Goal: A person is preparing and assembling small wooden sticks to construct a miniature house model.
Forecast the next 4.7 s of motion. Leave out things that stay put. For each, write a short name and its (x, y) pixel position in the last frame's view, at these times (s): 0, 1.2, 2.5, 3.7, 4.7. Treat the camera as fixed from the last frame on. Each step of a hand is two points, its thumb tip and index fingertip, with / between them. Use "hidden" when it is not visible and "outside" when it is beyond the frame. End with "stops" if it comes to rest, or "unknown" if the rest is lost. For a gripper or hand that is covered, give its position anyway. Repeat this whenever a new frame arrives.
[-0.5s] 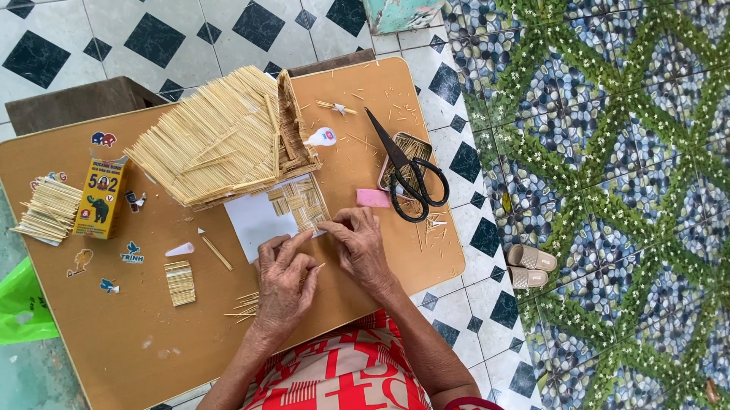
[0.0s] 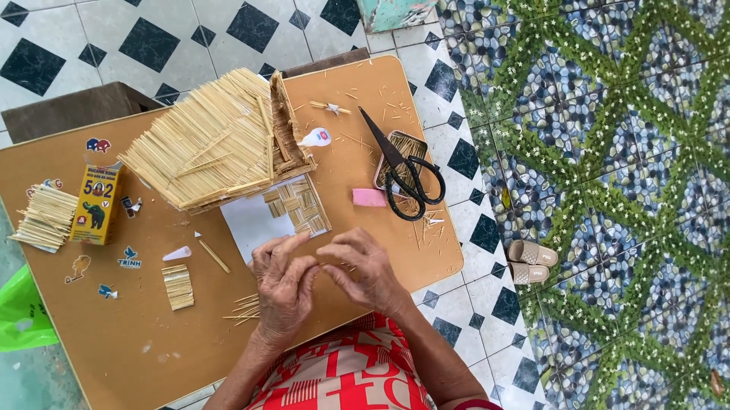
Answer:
short thin wooden stick: (323, 264) (310, 234) stops
right hand: (324, 265)/(323, 248) (338, 227)/(316, 219) (339, 227)/(323, 215) (332, 219)/(316, 209) (332, 220)/(317, 210)

